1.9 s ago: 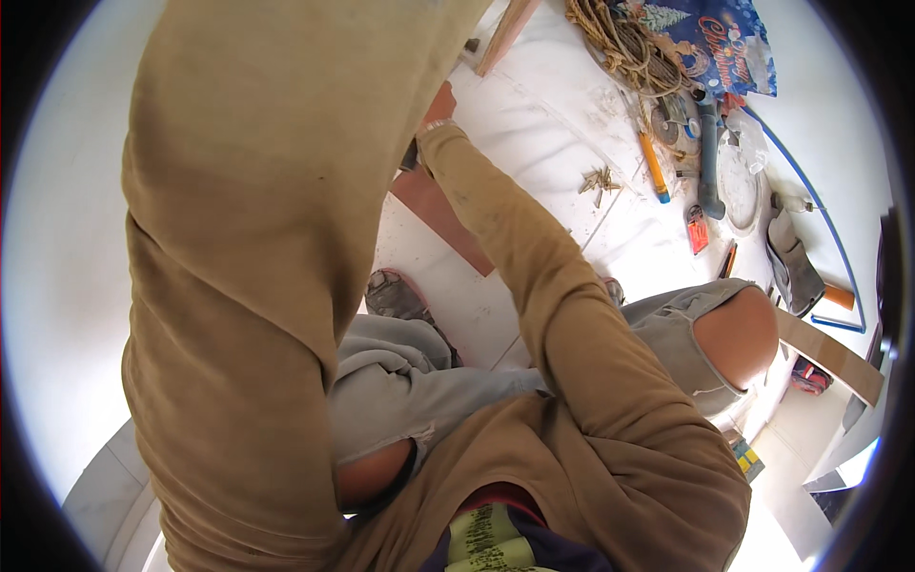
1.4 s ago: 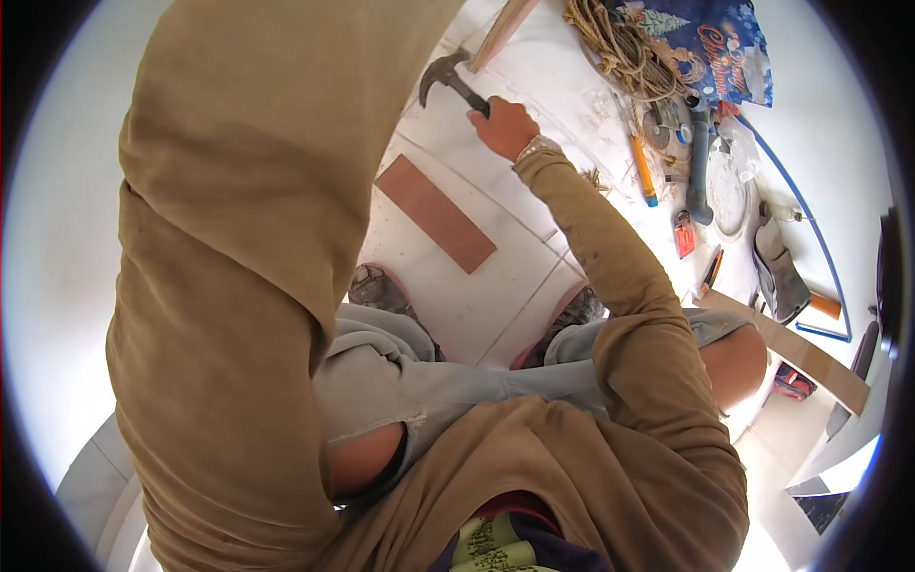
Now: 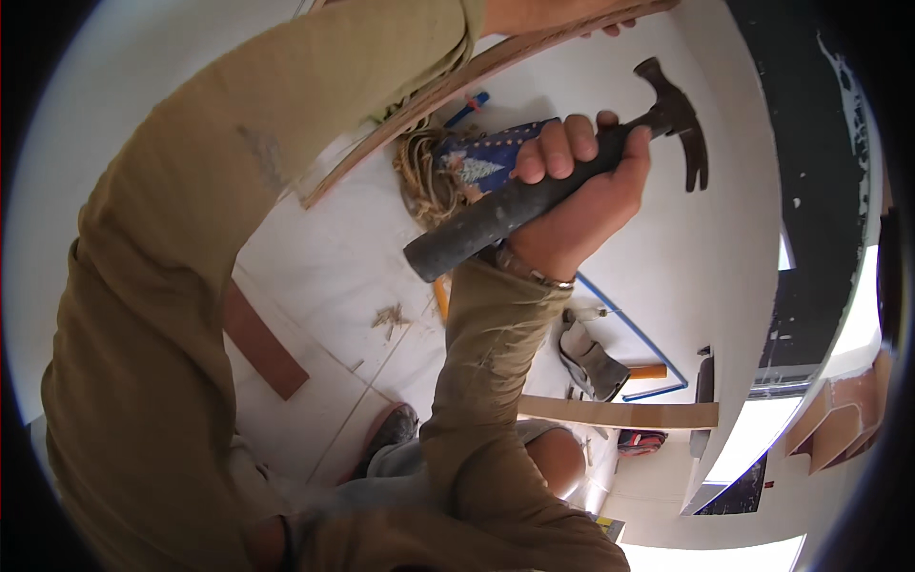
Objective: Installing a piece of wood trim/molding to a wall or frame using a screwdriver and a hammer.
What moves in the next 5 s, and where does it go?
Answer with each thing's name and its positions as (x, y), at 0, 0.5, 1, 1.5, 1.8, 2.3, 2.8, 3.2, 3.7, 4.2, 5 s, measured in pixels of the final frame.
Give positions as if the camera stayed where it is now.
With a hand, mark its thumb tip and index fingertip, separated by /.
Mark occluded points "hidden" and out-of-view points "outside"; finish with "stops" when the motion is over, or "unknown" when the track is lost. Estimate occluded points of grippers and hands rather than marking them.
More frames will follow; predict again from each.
claw hammer with black grip: (579, 169) (600, 198) (619, 224) (578, 145) (578, 120) (577, 96) (585, 158) (595, 160) (596, 125) (590, 126) (581, 120)
short reddish plywood piece: (260, 343) (288, 330) (756, 241) (718, 78) (674, 55) (642, 26) (637, 26) (650, 28) (631, 24) stops
left hand: outside/(653, 20) (244, 309)/(293, 279) (430, 147)/(424, 89) (565, 85)/(555, 35) (572, 84)/(578, 40) (539, 94)/(548, 35) (542, 106)/(560, 64) (545, 101)/(561, 62) (563, 76)/(587, 45) (568, 78)/(590, 47) (559, 72)/(575, 45)

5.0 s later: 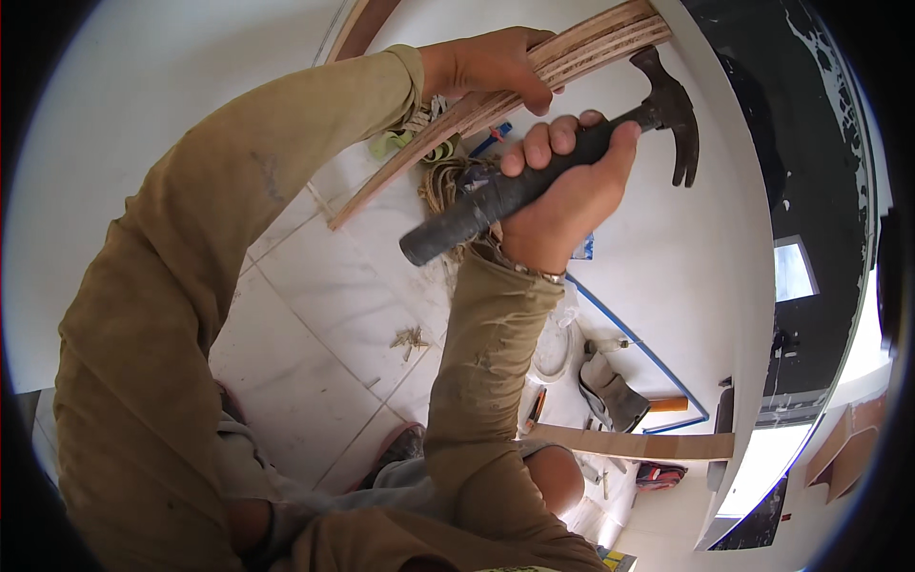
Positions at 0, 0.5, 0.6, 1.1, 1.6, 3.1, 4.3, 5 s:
claw hammer with black grip: (565, 160) (560, 181) (558, 168) (565, 157) (567, 214) (557, 177) (555, 158) (563, 177)
short reddish plywood piece: (575, 67) (588, 84) (578, 70) (561, 64) (564, 69) (574, 71) (570, 63) (579, 69)
right hand: (643, 137)/(592, 127) (653, 149)/(603, 135) (652, 143)/(603, 130) (632, 134)/(580, 125) (629, 216)/(572, 186) (646, 170)/(577, 144) (633, 159)/(559, 132) (636, 169)/(567, 140)

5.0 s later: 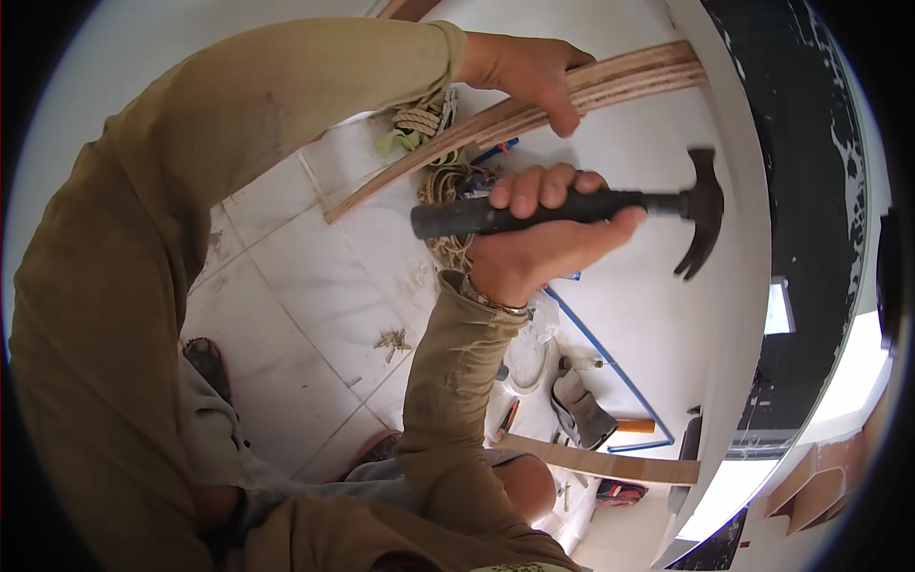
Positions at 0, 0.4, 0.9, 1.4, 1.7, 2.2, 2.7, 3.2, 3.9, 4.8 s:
claw hammer with black grip: (575, 209) (578, 199) (574, 193) (573, 146) (570, 165) (573, 209) (560, 177) (567, 173) (575, 197) (568, 204)
short reddish plywood piece: (600, 97) (606, 101) (598, 90) (598, 78) (601, 93) (592, 91) (597, 103) (598, 88) (601, 93) (595, 88)
right hand: (645, 209)/(584, 173) (651, 193)/(586, 160) (651, 205)/(587, 170) (643, 166)/(573, 139) (644, 197)/(582, 158) (641, 196)/(582, 174) (636, 163)/(572, 143) (638, 164)/(568, 144) (647, 198)/(581, 162) (640, 202)/(568, 171)

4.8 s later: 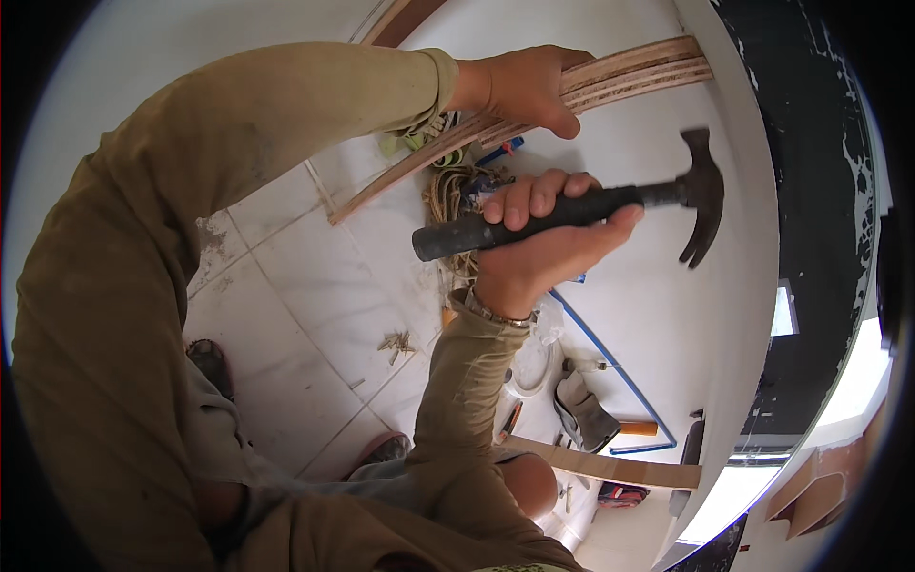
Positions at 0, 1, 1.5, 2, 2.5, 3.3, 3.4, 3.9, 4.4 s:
claw hammer with black grip: (575, 212) (581, 221) (581, 184) (581, 235) (572, 151) (574, 180) (577, 223) (584, 158) (571, 165)
short reddish plywood piece: (603, 93) (606, 88) (594, 88) (598, 93) (606, 81) (591, 81) (596, 87) (609, 83) (599, 73)
left hand: (568, 130)/(588, 96) (568, 129)/(586, 95) (565, 125)/(589, 83) (567, 133)/(597, 91) (572, 126)/(596, 89) (563, 121)/(587, 83) (569, 119)/(597, 79) (574, 125)/(597, 91) (587, 112)/(604, 69)
right hand: (647, 211)/(575, 179) (650, 213)/(578, 181) (654, 179)/(585, 158) (650, 237)/(604, 192) (645, 146)/(575, 123) (648, 171)/(584, 147) (661, 228)/(609, 200) (656, 170)/(603, 146) (651, 151)/(588, 130)

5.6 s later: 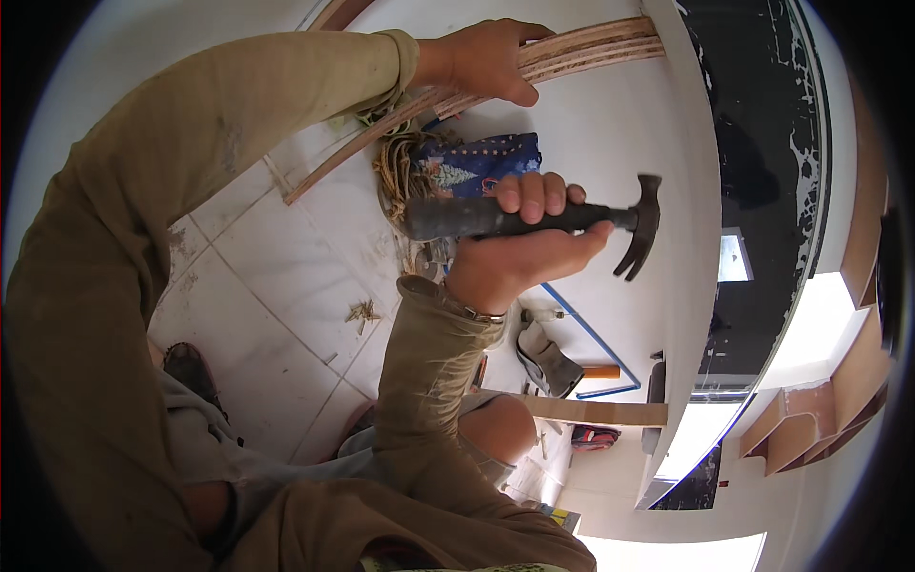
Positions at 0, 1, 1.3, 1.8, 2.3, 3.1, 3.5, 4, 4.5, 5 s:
claw hammer with black grip: (540, 216) (544, 167) (540, 150) (548, 189) (539, 222) (545, 217) (548, 218) (541, 155) (543, 170) (462, 198)
left hand: (527, 100)/(550, 51) (531, 97)/(556, 48) (533, 87)/(563, 50) (533, 97)/(554, 49) (532, 99)/(553, 55) (531, 97)/(552, 54) (536, 95)/(558, 55) (529, 90)/(554, 52) (523, 83)/(550, 43) (527, 85)/(571, 26)
right hand: (613, 229)/(584, 196) (615, 158)/(569, 142) (619, 124)/(576, 111) (624, 175)/(583, 162) (617, 210)/(576, 191) (619, 209)/(582, 188) (627, 224)/(589, 197) (611, 135)/(558, 124) (598, 155)/(541, 148) (477, 150)/(481, 136)

